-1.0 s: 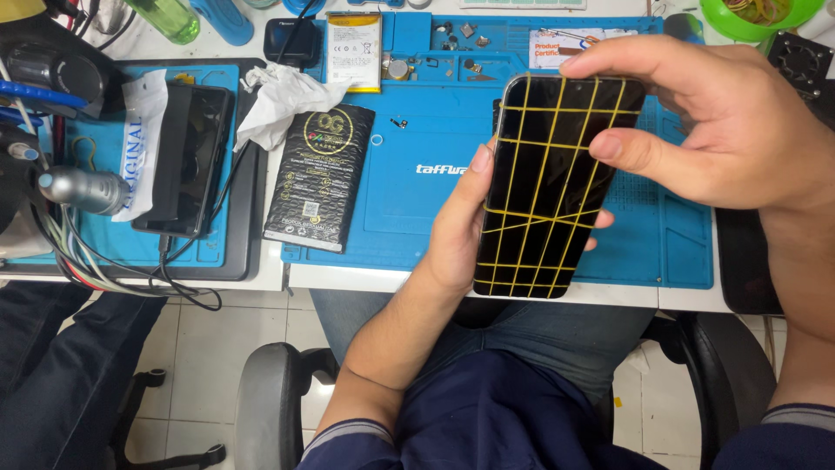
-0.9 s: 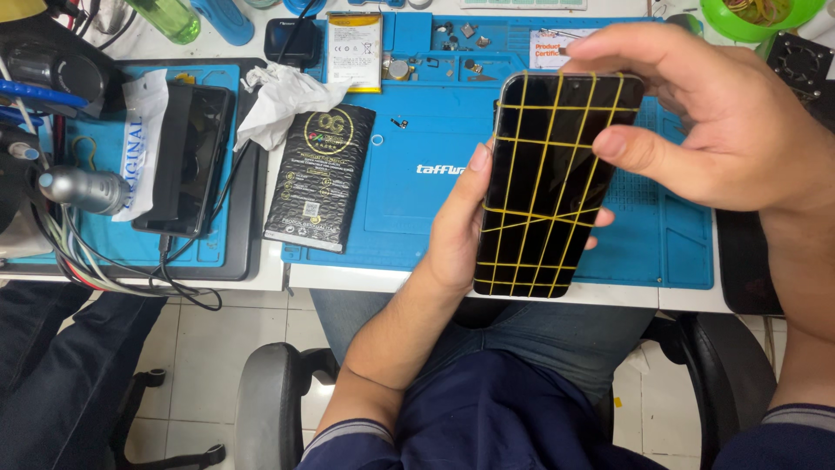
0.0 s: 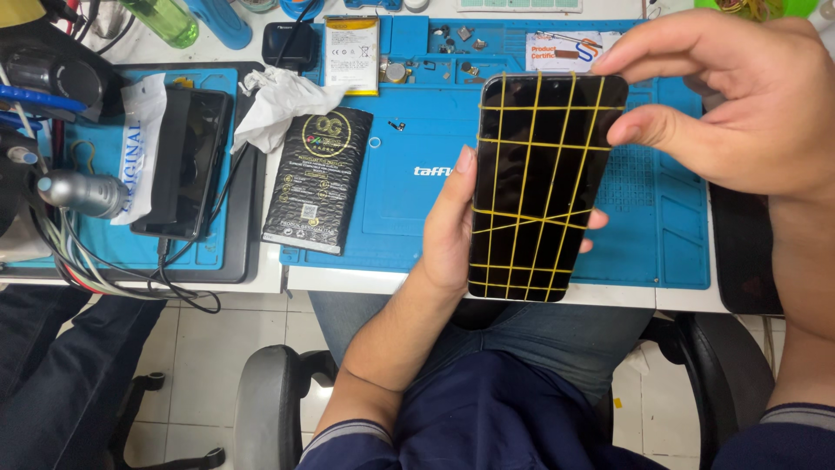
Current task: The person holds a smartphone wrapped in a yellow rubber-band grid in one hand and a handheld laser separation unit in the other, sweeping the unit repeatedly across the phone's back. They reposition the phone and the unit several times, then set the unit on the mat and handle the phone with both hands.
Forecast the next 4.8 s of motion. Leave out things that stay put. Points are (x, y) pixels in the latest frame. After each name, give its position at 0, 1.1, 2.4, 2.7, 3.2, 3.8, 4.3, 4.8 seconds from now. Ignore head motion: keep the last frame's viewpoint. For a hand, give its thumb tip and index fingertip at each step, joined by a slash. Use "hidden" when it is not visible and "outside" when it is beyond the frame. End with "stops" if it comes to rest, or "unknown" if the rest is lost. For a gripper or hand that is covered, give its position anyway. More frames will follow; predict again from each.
black smartphone wrapped in yellow rubber bands: (540, 187) (532, 179) (490, 157) (491, 156) (493, 157) (549, 197) stops
left hand: (462, 146)/(563, 143) (452, 145)/(554, 140) (416, 141)/(478, 110) (416, 141)/(475, 109) (419, 141)/(483, 111) (480, 157)/(560, 139) (482, 161)/(562, 146) (482, 164)/(555, 137)
right hand: (614, 123)/(611, 55) (600, 139)/(599, 34) (501, 286)/(473, 174) (505, 284)/(474, 177) (509, 287)/(485, 171) (599, 159)/(577, 83) (603, 167)/(569, 95) (605, 172)/(575, 94)

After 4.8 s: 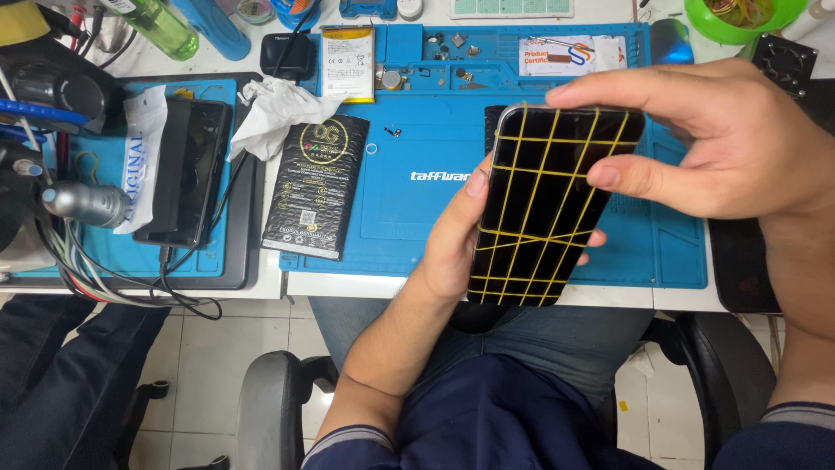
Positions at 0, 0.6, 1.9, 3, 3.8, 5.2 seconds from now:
black smartphone wrapped in yellow rubber bands: (545, 204) (544, 202) (541, 200) (531, 169) (536, 180) (536, 180)
left hand: (477, 167)/(549, 140) (478, 166)/(557, 146) (473, 162)/(559, 151) (423, 149)/(445, 149) (483, 202)/(532, 154) (484, 206)/(494, 232)
right hand: (598, 172)/(567, 97) (600, 172)/(564, 99) (596, 173)/(556, 97) (536, 94)/(502, 83) (552, 138)/(516, 141) (554, 227)/(519, 224)

